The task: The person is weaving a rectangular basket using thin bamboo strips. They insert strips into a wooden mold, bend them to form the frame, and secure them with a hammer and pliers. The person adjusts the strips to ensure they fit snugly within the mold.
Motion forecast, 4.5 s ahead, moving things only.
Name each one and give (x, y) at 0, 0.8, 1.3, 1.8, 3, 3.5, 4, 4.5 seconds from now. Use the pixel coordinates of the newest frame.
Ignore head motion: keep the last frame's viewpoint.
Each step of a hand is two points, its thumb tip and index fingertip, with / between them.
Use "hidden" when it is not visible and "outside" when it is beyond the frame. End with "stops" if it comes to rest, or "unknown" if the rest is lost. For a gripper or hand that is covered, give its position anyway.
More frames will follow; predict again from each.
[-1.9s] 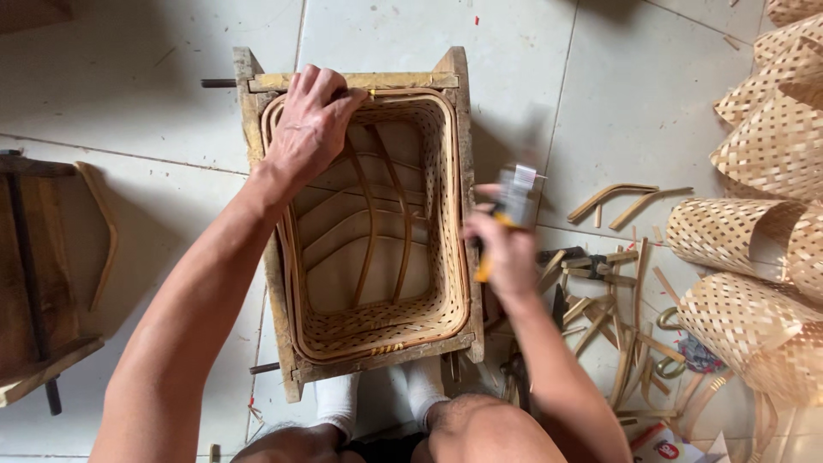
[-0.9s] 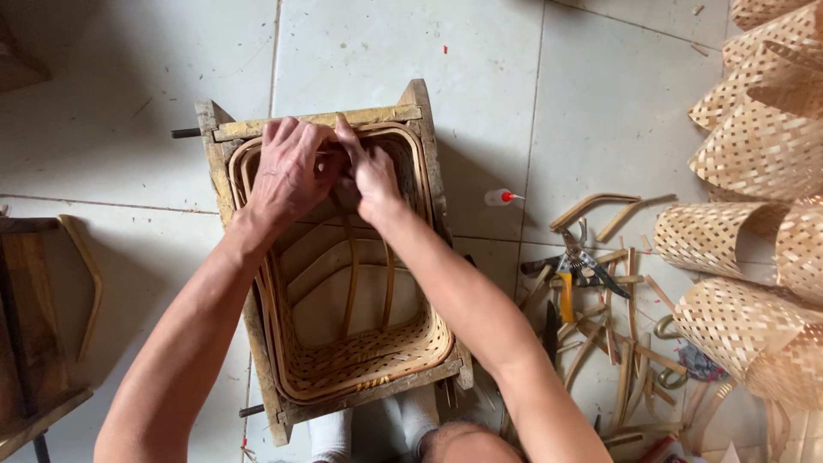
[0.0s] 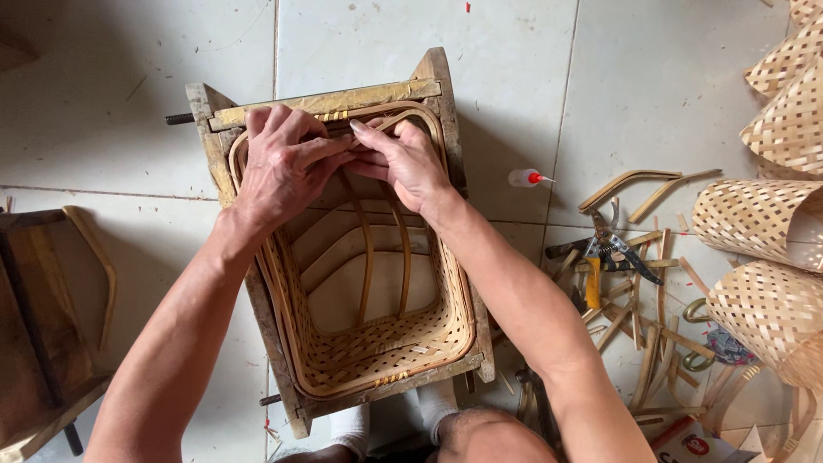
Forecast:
wooden mold with woven bamboo basket: (354, 251) (352, 255) (352, 257) (348, 253) (349, 258) (351, 227) (343, 240) (342, 240)
left hand: (347, 161)/(351, 144) (347, 164)/(348, 151) (348, 150)/(354, 150) (348, 148)/(333, 153) (348, 151)/(340, 155) (344, 128)/(326, 126) (343, 140)/(320, 143) (339, 139)/(314, 152)
right hand: (361, 128)/(356, 133) (361, 131)/(373, 138) (367, 132)/(367, 138) (272, 152)/(294, 131) (416, 191)/(464, 145) (423, 190)/(459, 133) (476, 326)/(478, 326) (480, 325)/(481, 316)

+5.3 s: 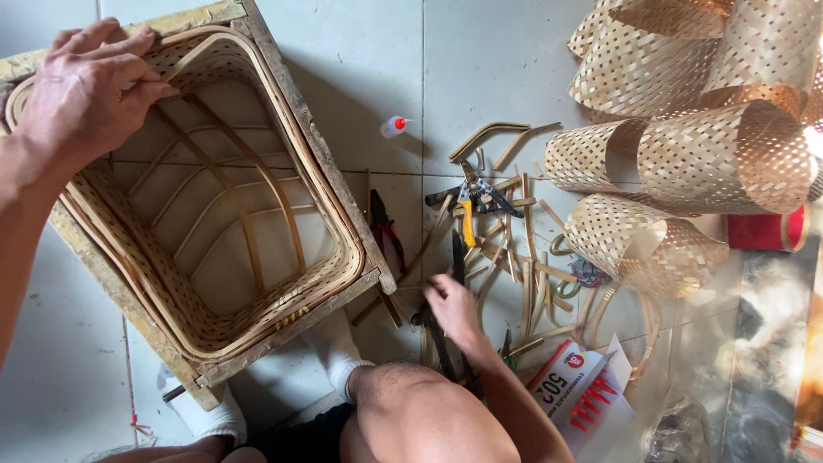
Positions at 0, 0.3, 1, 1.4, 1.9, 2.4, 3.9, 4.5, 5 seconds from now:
dark metal hammer: (435, 334) (435, 334) (435, 334) (439, 326) (417, 276) (328, 254) (305, 275) (377, 293) (399, 239)
left hand: (166, 93)/(141, 91) (159, 95)/(142, 92) (139, 92)/(121, 88) (173, 92)/(153, 89) (172, 90)/(159, 94) (172, 86)/(162, 92) (179, 85)/(159, 92) (162, 83)/(150, 89) (170, 89)/(156, 102)
right hand: (430, 284)/(431, 277) (410, 241)/(412, 229) (430, 305)/(435, 297) (438, 337)/(447, 331) (422, 305)/(428, 286) (350, 258)/(370, 253) (327, 303)/(327, 283) (390, 305)/(386, 277) (408, 262)/(418, 253)

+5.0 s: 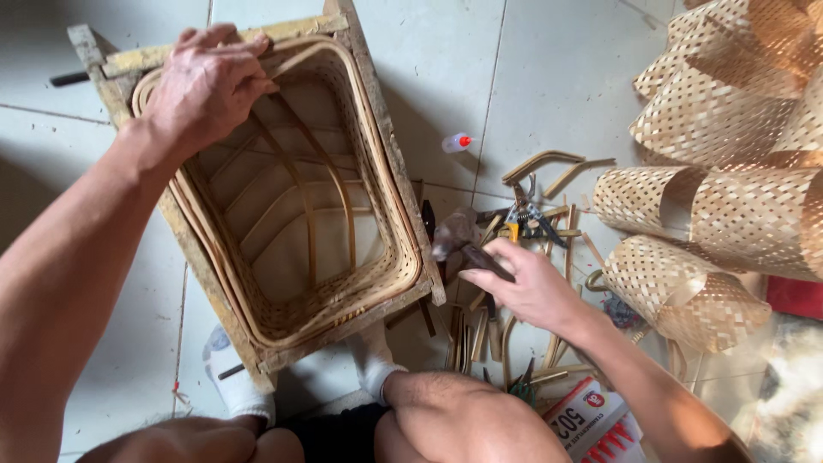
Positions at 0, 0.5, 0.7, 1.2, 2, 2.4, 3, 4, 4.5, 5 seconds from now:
wooden mold with woven bamboo basket: (280, 193) (288, 198) (289, 197) (292, 209) (296, 202) (292, 204) (296, 210) (290, 201) (289, 192) (293, 199)
dark metal hammer: (476, 255) (415, 236) (420, 259) (444, 161) (491, 248) (490, 311) stops
left hand: (269, 84)/(253, 95) (275, 92)/(265, 90) (275, 85)/(266, 87) (269, 97)/(263, 93) (269, 88)/(262, 92) (256, 92)/(249, 91) (258, 97)/(251, 90) (248, 99)/(241, 89) (249, 96)/(238, 89) (247, 91)/(242, 82)
right hand: (476, 277)/(482, 268) (429, 256)/(436, 241) (428, 267)/(437, 251) (435, 181)/(431, 185) (486, 261)/(484, 257) (477, 344)/(480, 339) (301, 255)/(299, 254) (182, 226)/(170, 197) (194, 213)/(162, 196) (187, 222)/(173, 206)

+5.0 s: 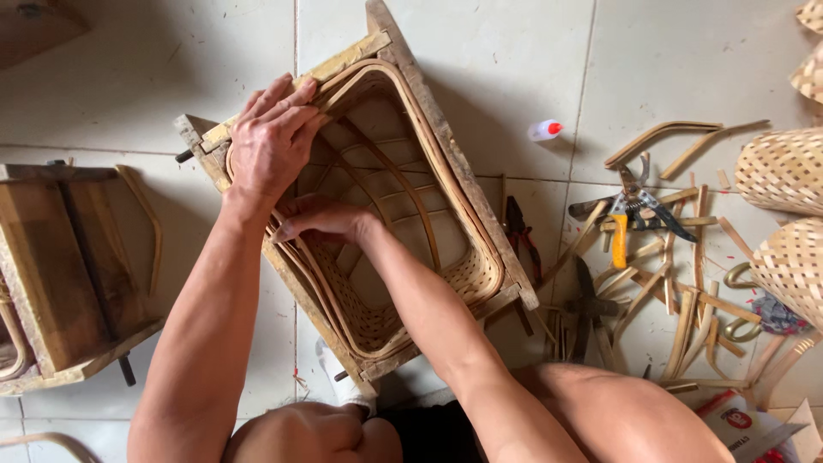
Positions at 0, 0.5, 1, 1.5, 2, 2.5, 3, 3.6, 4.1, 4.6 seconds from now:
wooden mold with woven bamboo basket: (368, 212) (366, 225) (372, 218) (372, 208) (371, 207) (366, 214) (374, 212) (374, 215) (349, 211) (351, 223)
long curved bamboo strip: (570, 250) (570, 250) (570, 250) (570, 250) (570, 250) (570, 250) (570, 250) (570, 250) (570, 250) (592, 254)
left hand: (318, 117)/(314, 109) (313, 125)/(307, 117) (328, 116)/(319, 107) (330, 114)/(317, 76) (330, 109)/(321, 78) (320, 106)/(311, 73) (324, 108)/(320, 77) (324, 105)/(315, 77) (314, 124)/(307, 105) (297, 118)/(296, 97)
right hand: (281, 238)/(272, 223) (438, 157)/(415, 144) (444, 157)/(425, 140) (447, 155)/(430, 140) (449, 155)/(432, 141) (428, 155)/(415, 138) (345, 60)/(352, 69) (335, 71)/(337, 75) (737, 152)/(753, 127) (598, 224)/(601, 222)

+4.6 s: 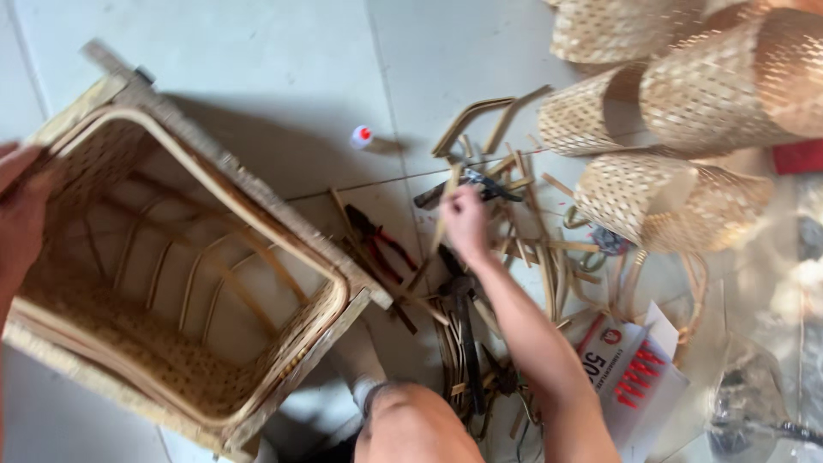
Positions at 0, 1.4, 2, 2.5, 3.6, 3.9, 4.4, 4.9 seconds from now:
wooden mold with woven bamboo basket: (174, 270) (168, 268) (170, 266) (192, 267) (169, 298) (161, 311) (148, 323) (153, 329)
dark metal hammer: (463, 315) (463, 315) (463, 315) (463, 315) (474, 292) (490, 267) outside outside
long curved bamboo strip: (440, 229) (214, 230) (228, 237) (167, 218) outside stops
left hand: (49, 171)/(35, 147) (52, 163)/(29, 136) (51, 171)/(59, 129) (89, 207)/(23, 207) (24, 361)/outside (2, 356)/outside (9, 355)/outside (17, 349)/outside
right hand: (445, 199)/(448, 197) (109, 172)/(75, 141) (108, 184)/(101, 161) (212, 281)/(193, 254) (471, 319)/(485, 292) (498, 285)/(510, 299) outside outside

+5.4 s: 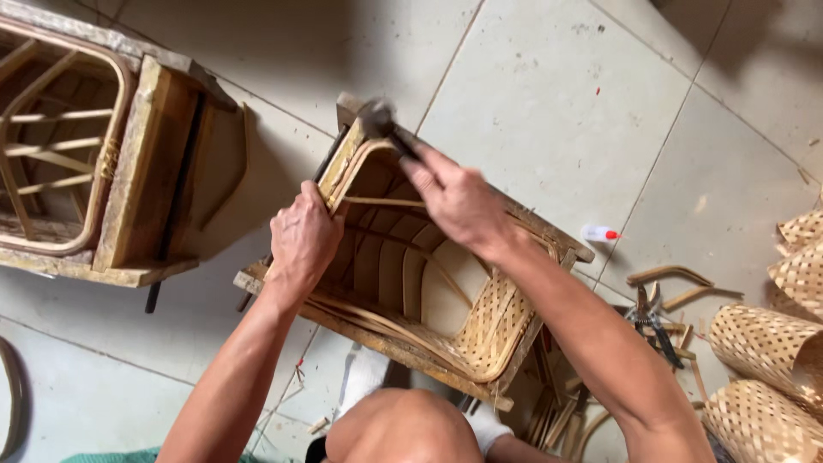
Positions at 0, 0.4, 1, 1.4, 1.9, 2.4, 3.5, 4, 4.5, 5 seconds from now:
wooden mold with woven bamboo basket: (418, 257) (415, 258) (428, 260) (428, 260) (440, 243) (435, 245) (411, 254) (423, 253) (425, 246) (419, 253)
dark metal hammer: (392, 134) (412, 138) (390, 203) (373, 223) (337, 257) (327, 276) (585, 354) (529, 331) (530, 292) (587, 421)
left hand: (349, 202)/(316, 203) (341, 207)/(310, 207) (342, 226)/(304, 227) (339, 225)/(305, 225) (345, 189)/(332, 161) (364, 204)/(329, 161) (406, 366)/(405, 326) (406, 364)/(402, 321) (421, 341)/(411, 331) (415, 337)/(416, 332)
right hand: (417, 165)/(407, 161) (423, 168)/(423, 169) (403, 224)/(391, 195) (379, 238)/(371, 207) (350, 283)/(351, 263) (336, 291)/(338, 270) (559, 363)/(560, 350) (505, 329)/(494, 292) (490, 297)/(482, 258) (571, 451)/(563, 447)

